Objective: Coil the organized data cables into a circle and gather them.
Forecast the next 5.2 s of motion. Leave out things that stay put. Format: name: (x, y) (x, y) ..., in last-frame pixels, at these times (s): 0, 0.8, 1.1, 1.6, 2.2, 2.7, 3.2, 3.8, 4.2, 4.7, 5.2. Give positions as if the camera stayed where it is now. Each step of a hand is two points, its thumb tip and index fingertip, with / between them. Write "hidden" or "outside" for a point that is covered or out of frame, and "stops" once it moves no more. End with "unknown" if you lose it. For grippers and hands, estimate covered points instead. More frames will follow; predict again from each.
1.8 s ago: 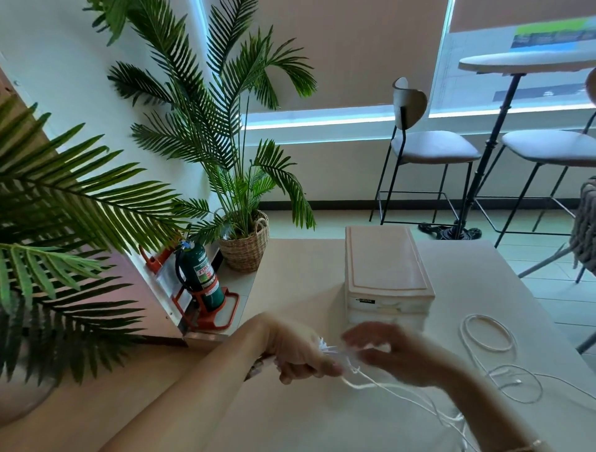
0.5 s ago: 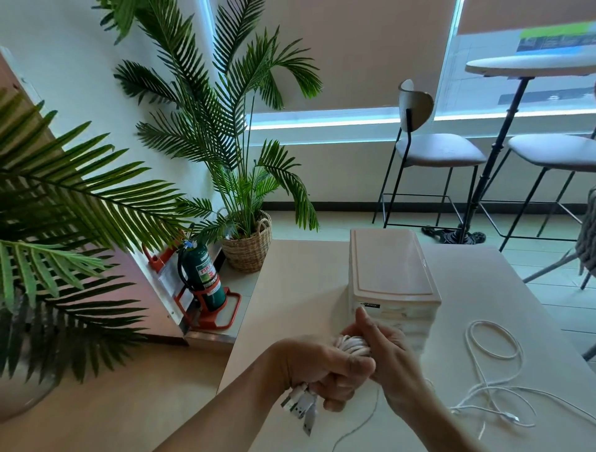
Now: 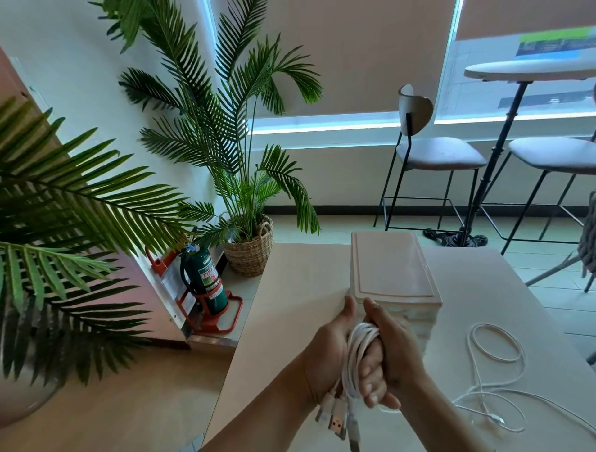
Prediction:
bunch of white data cables: (355, 359) (366, 348) (360, 361) (331, 308) (337, 321) (329, 300) (346, 331) (366, 354) (373, 358) (360, 369) (354, 372)
left hand: (363, 293)/(381, 374) (371, 291)/(379, 346) (361, 286)/(360, 335) (312, 264)/(309, 296) (345, 280)/(355, 284) (357, 296)/(340, 285) (375, 339)/(349, 336) (390, 376)/(361, 367) (393, 350)/(381, 385) (370, 327)/(367, 366) (366, 334)/(353, 368)
right hand: (360, 295)/(350, 321) (372, 281)/(371, 320) (355, 274)/(360, 313) (354, 302)/(342, 318) (347, 339)/(348, 363) (346, 353)/(337, 369) (376, 343)/(395, 363) (391, 334)/(405, 343) (391, 326)/(411, 335) (357, 327)/(352, 326) (375, 348)/(366, 343)

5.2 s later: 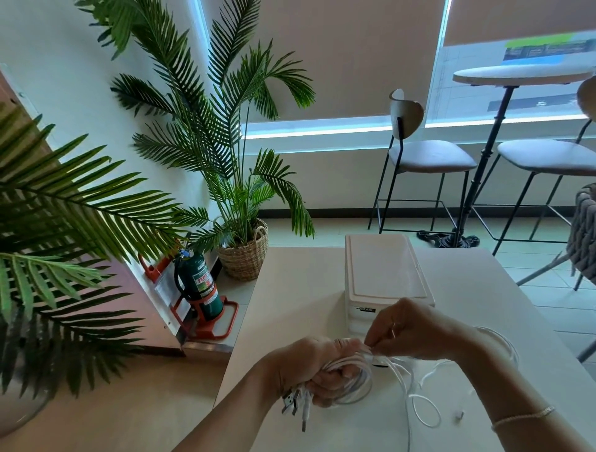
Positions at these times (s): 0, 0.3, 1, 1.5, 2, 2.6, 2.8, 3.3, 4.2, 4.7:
bunch of white data cables: (349, 376) (348, 376) (346, 372) (341, 352) (327, 330) (334, 335) (337, 335) (338, 334) (338, 326) (329, 310)
left hand: (360, 337)/(348, 371) (356, 337)/(348, 372) (357, 336)/(345, 368) (344, 296)/(347, 347) (331, 284)/(340, 318) (331, 289)/(363, 306) (338, 292)/(361, 311) (317, 274)/(328, 313) (327, 268)/(354, 291) (312, 259)/(347, 275)
right hand: (370, 351)/(360, 346) (371, 360)/(360, 351) (356, 345)/(349, 351) (352, 332)/(365, 340) (344, 308)/(325, 294) (338, 291)/(332, 307) (339, 292)/(333, 308) (331, 288)/(328, 304) (346, 276)/(325, 293) (347, 285)/(332, 302)

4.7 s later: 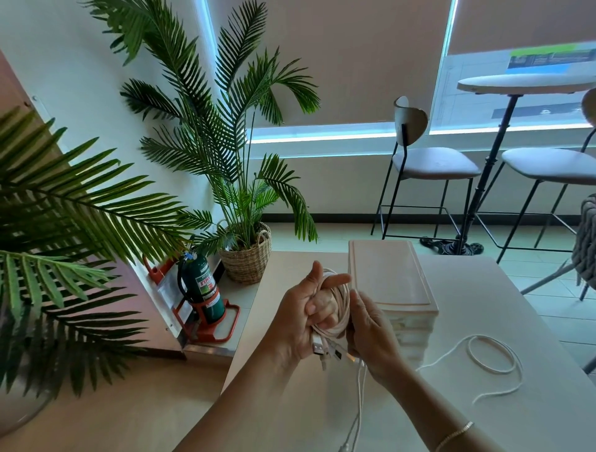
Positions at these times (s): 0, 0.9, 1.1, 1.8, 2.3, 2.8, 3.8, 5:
bunch of white data cables: (333, 315) (320, 303) (318, 303) (326, 295) (335, 305) (356, 325) (337, 359) (338, 356)
left hand: (317, 263)/(351, 280) (296, 258)/(331, 266) (291, 256)/(328, 262) (349, 278)/(339, 299) (361, 306)/(346, 313) (383, 330)/(371, 336) (349, 300)/(345, 353) (351, 316)/(336, 355)
right hand: (351, 290)/(336, 307) (343, 302)/(339, 324) (336, 309)/(335, 327) (339, 355)/(342, 372) (349, 354)/(354, 370) (371, 307)/(364, 331) (343, 325)/(345, 332) (361, 317)/(357, 319)

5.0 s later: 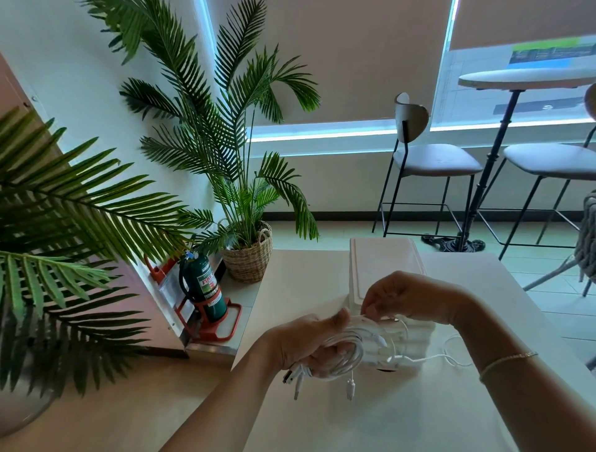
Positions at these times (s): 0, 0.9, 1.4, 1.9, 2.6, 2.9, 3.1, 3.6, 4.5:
bunch of white data cables: (340, 354) (339, 355) (334, 354) (338, 347) (326, 327) (326, 327) (326, 326) (320, 324) (316, 316)
left hand: (353, 315)/(338, 353) (357, 313)/(342, 353) (347, 307)/(339, 349) (343, 287)/(342, 341) (315, 274)/(337, 313) (318, 274)/(335, 312) (321, 275)/(338, 314) (307, 271)/(323, 306) (296, 276)/(306, 303)
right hand: (362, 315)/(359, 317) (355, 325)/(356, 320) (347, 321)/(338, 312) (347, 312)/(341, 319) (338, 293)/(329, 314) (351, 335)/(335, 312) (343, 332)/(332, 309) (340, 322)/(324, 296) (326, 337)/(342, 295)

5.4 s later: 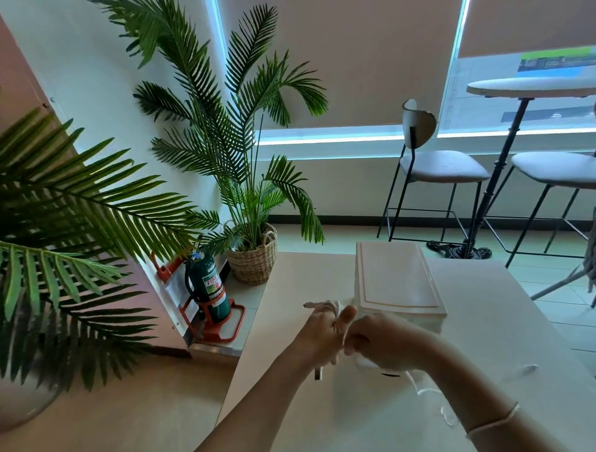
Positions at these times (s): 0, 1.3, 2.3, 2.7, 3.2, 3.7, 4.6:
bunch of white data cables: (331, 312) (340, 345) (338, 345) (337, 342) (339, 344) (339, 338) (336, 336)
left hand: (355, 303)/(348, 329) (337, 289)/(343, 338) (334, 286)/(341, 335) (354, 327)/(339, 337) (357, 333)/(322, 334) (357, 317)/(327, 329) (344, 319)/(344, 321)
right hand: (346, 333)/(338, 343) (368, 299)/(353, 275) (339, 315)/(330, 310) (352, 309)/(332, 297) (354, 313)/(337, 304) (347, 302)/(335, 302) (345, 324)/(338, 317)

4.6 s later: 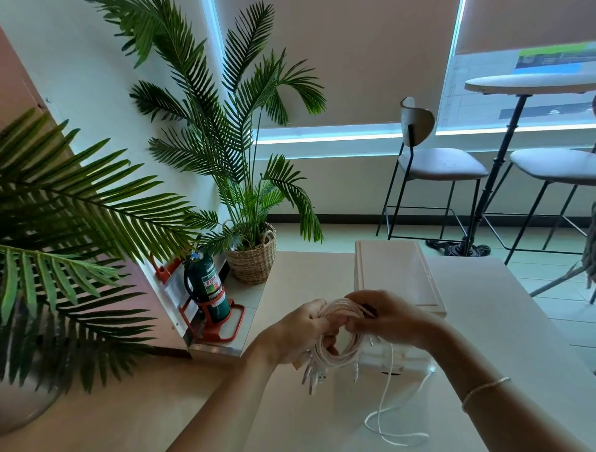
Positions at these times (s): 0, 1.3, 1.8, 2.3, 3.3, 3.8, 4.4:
bunch of white data cables: (336, 336) (330, 322) (326, 316) (324, 316) (305, 356) (323, 389) (324, 394)
left hand: (344, 319)/(344, 321) (325, 300)/(329, 303) (330, 311)/(331, 305) (318, 309)/(320, 296) (294, 341)/(298, 330) (309, 377)/(320, 363) (312, 381)/(320, 375)
right hand: (344, 323)/(338, 316) (342, 318)/(337, 318) (330, 331)/(334, 309) (324, 330)/(322, 320) (370, 367)/(371, 362) (409, 419)/(435, 415) (380, 415)/(402, 421)

